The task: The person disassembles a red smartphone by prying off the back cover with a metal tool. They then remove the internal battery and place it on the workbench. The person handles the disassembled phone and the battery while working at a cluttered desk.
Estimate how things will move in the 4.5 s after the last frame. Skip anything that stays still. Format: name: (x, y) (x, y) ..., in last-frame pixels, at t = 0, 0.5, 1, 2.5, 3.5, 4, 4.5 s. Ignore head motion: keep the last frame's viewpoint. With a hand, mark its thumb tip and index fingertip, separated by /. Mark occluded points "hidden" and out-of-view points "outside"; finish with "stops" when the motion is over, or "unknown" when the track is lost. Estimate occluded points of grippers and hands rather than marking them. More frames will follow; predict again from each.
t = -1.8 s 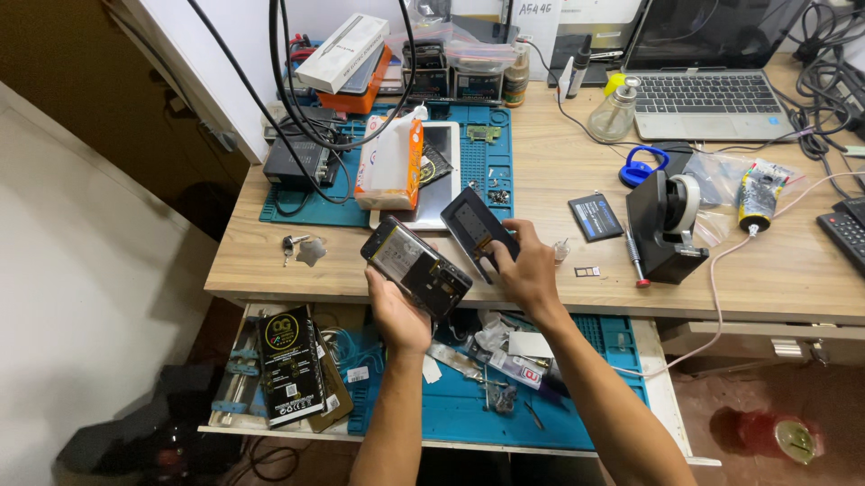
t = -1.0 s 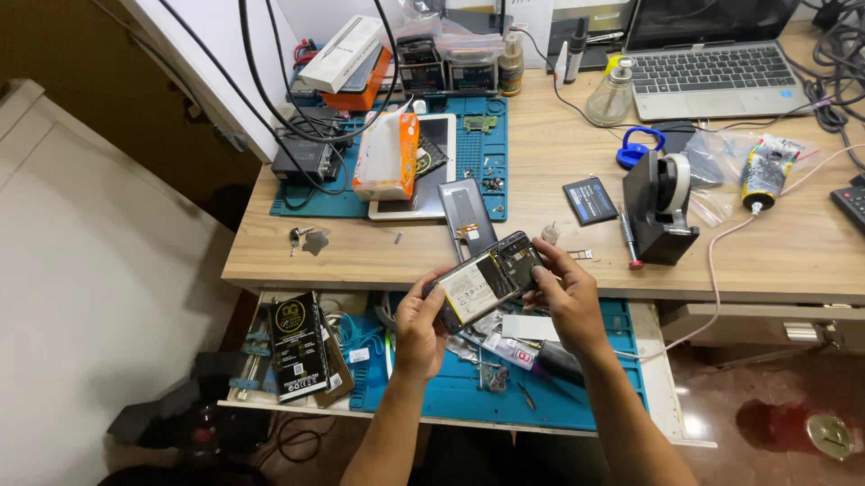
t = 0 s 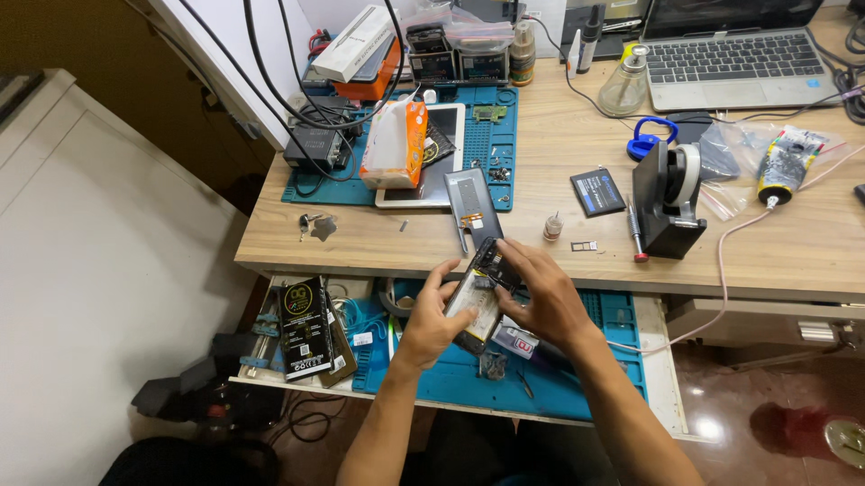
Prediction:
opened smartphone with exposed battery: (481, 293) (470, 279) (494, 283) (528, 272) stops
left hand: (481, 315)/(464, 261) (466, 270)/(450, 269) (485, 267)/(474, 272) (508, 273)/(486, 245) stops
right hand: (497, 287)/(493, 242) (487, 314)/(494, 254) (519, 286)/(511, 253) (572, 259)/(581, 232) (578, 259)/(589, 232) stops

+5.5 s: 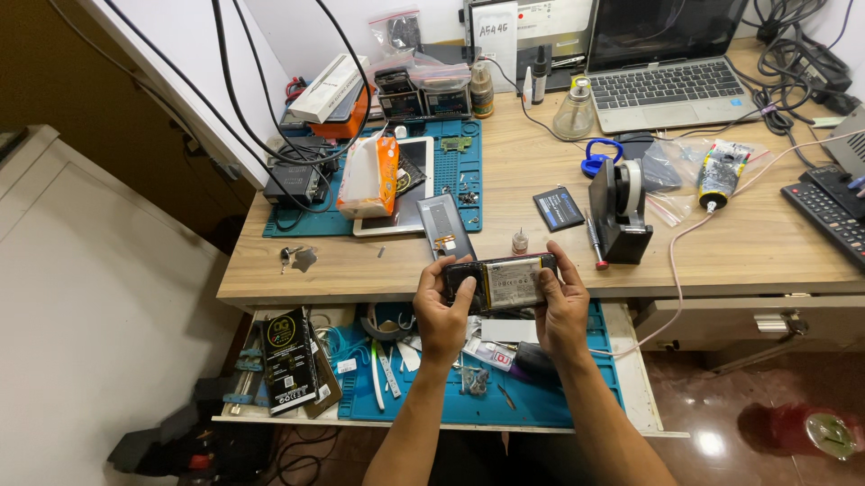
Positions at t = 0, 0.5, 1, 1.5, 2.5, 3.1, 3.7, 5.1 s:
opened smartphone with exposed battery: (497, 283) (495, 276) (483, 280) (476, 280) (465, 306) (466, 311) (471, 312) (469, 318)
left hand: (474, 281)/(458, 258) (467, 258)/(458, 241) (439, 275)/(439, 263) (461, 274)/(446, 261) (460, 293)/(450, 271) (460, 300)/(457, 275) (462, 303)/(459, 276) (456, 308)/(462, 279)
right hand: (544, 269)/(552, 243) (535, 273)/(545, 245) (522, 279)/(531, 254) (514, 291)/(519, 274) (498, 295)/(489, 283) (479, 300)/(471, 293) (484, 301)/(476, 289) (477, 309)/(474, 284)

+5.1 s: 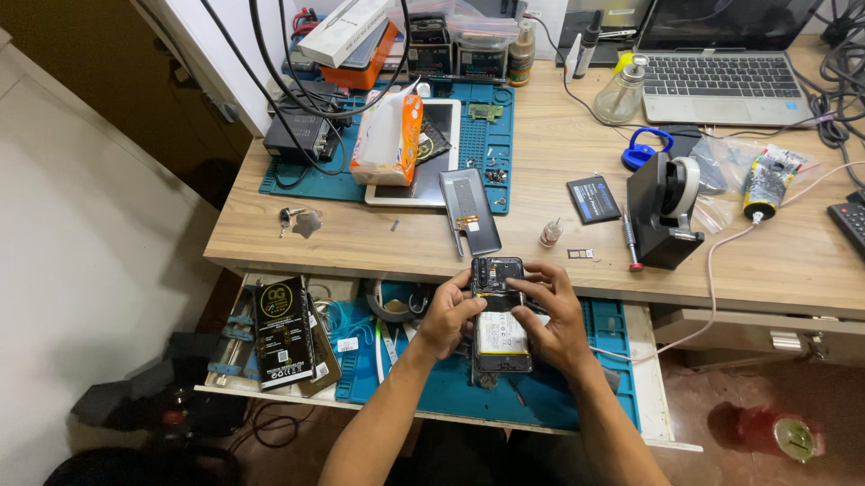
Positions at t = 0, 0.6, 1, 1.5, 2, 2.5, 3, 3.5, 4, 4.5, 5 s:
opened smartphone with exposed battery: (500, 315) (502, 320) (500, 319) (503, 321) (501, 301) (503, 302) (506, 300) (501, 299) (425, 269) (442, 277) (452, 276)
black tape dispenser: (664, 211) (664, 211) (664, 211) (664, 211) (664, 211) (664, 211) (664, 211) (664, 211) (664, 211) (662, 211) (684, 187)
left hand: (486, 302)/(491, 269) (494, 310)/(499, 272) (493, 309)/(500, 273) (494, 310)/(501, 275) (482, 293)/(486, 260) (487, 304)/(488, 257) (497, 323)/(491, 256) (498, 313)/(494, 267) (421, 279)/(413, 248) (437, 287)/(434, 257) (448, 287)/(445, 256)
right hand: (514, 307)/(511, 278) (497, 333)/(497, 290) (492, 329)/(496, 286) (494, 330)/(500, 295) (524, 292)/(512, 282) (526, 292)/(513, 283) (533, 287)/(519, 277) (527, 291)/(516, 277) (493, 262)/(491, 259) (645, 243)/(706, 226) (678, 224)/(725, 204)

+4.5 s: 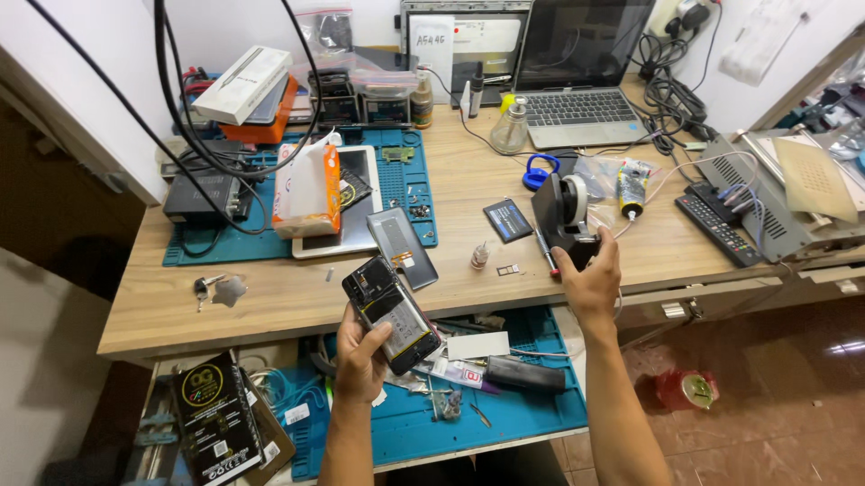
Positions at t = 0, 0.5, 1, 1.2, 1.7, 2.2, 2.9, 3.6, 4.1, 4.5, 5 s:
opened smartphone with exposed battery: (391, 315) (401, 311) (403, 309) (407, 311) (406, 312) (414, 310) (422, 318) (421, 317) (428, 320) stops
black tape dispenser: (565, 220) (578, 199) (483, 153) (485, 149) (643, 193) (687, 224) stops
red-capped screwdriver: (546, 252) (546, 252) (546, 252) (546, 252) (546, 252) (546, 252) (550, 218) (518, 188) (519, 252) (512, 210) (528, 208)
SIM card tray: (508, 270) (508, 270) (508, 270) (508, 270) (508, 270) (508, 270) (508, 270) (508, 270) (505, 268) (491, 229) (485, 219)
left hand: (388, 325)/(380, 297) (399, 322)/(390, 293) (402, 318)/(393, 291) (406, 319)/(397, 290) (405, 323)/(397, 293) (415, 323)/(405, 296) (422, 326)/(411, 294) (422, 326)/(411, 298) (428, 330)/(416, 298) (431, 331)/(421, 302) (432, 333)/(421, 303)
right hand: (559, 249)/(601, 227) (581, 229)/(611, 208) (480, 166)/(508, 150) (485, 168)/(510, 148) (655, 220)/(684, 201) (689, 246)/(726, 236) (561, 231)/(558, 221) (511, 193)/(512, 180) (515, 270)/(516, 267) (497, 235)/(501, 231) (514, 217)/(508, 218)

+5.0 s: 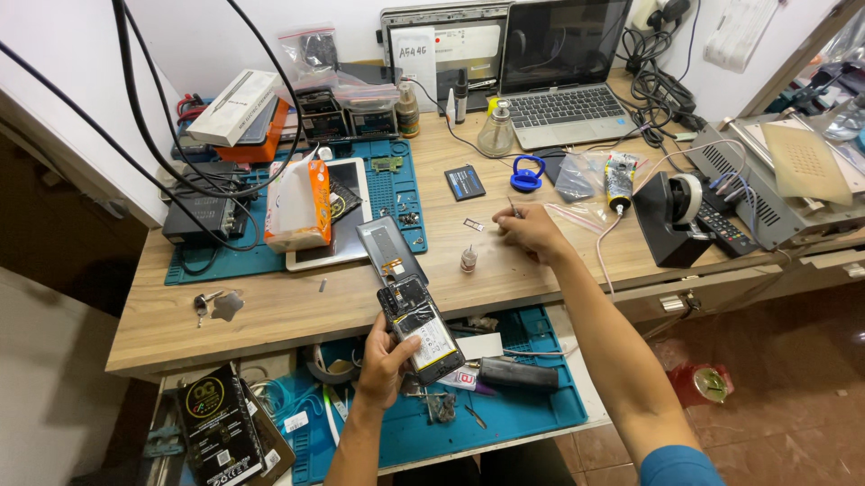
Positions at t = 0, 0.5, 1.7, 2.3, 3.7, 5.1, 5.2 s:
opened smartphone with exposed battery: (420, 329) (417, 328) (425, 330) (435, 315) (465, 317) (471, 299) (470, 297)
red-capped screwdriver: (515, 211) hidden (550, 281) hidden (432, 201) (443, 206) (443, 206)
small dropper bottle: (469, 259) (490, 240) (560, 219) stops
left hand: (420, 338)/(411, 309) (418, 338)/(408, 307) (426, 338)/(413, 305) (436, 325)/(427, 296) (467, 324)/(457, 303) (471, 320)/(458, 283) (471, 319)/(458, 283)
right hand: (500, 220)/(496, 221) (481, 253)/(482, 235) (558, 290)/(538, 265) (538, 299)/(514, 276) (454, 221)/(435, 202) (472, 339)/(484, 291) (473, 340)/(483, 288)

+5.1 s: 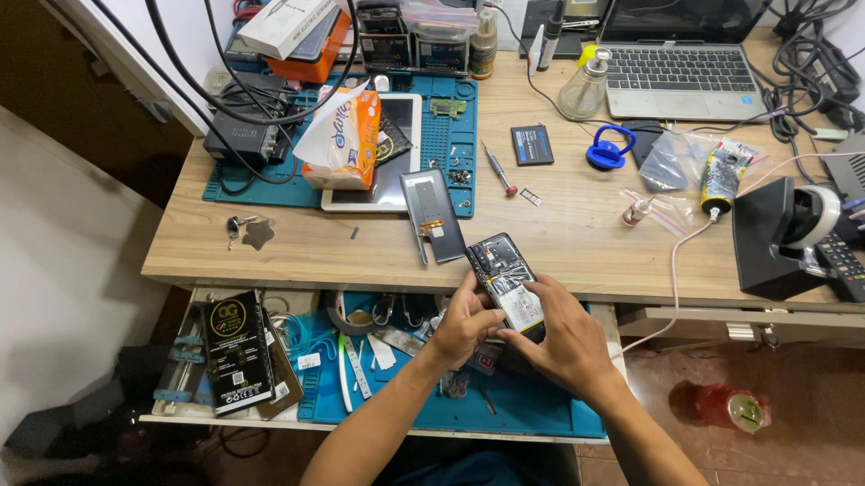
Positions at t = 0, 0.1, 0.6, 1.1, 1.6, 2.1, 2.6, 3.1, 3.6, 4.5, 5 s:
opened smartphone with exposed battery: (510, 288) (508, 286) (486, 296) (491, 300) (492, 301) (492, 308) (495, 309) (494, 303) (493, 305) (496, 307) (528, 284)
left hand: (505, 311)/(499, 266) (505, 310)/(499, 266) (474, 277)/(487, 262) (482, 282)/(499, 269) (482, 281)/(499, 277) (485, 284)/(505, 272) (487, 286)/(504, 282) (482, 284)/(498, 272) (483, 284)/(501, 272) (492, 289)/(504, 281) (532, 300)/(530, 244)
right hand: (501, 333)/(526, 283) (501, 335)/(526, 280) (503, 358)/(508, 306) (495, 369)/(509, 310) (495, 369)/(509, 309) (491, 384)/(515, 285) (494, 384)/(514, 300) (500, 368)/(515, 313) (496, 375)/(510, 318) (515, 367)/(516, 307) (520, 335)/(540, 267)

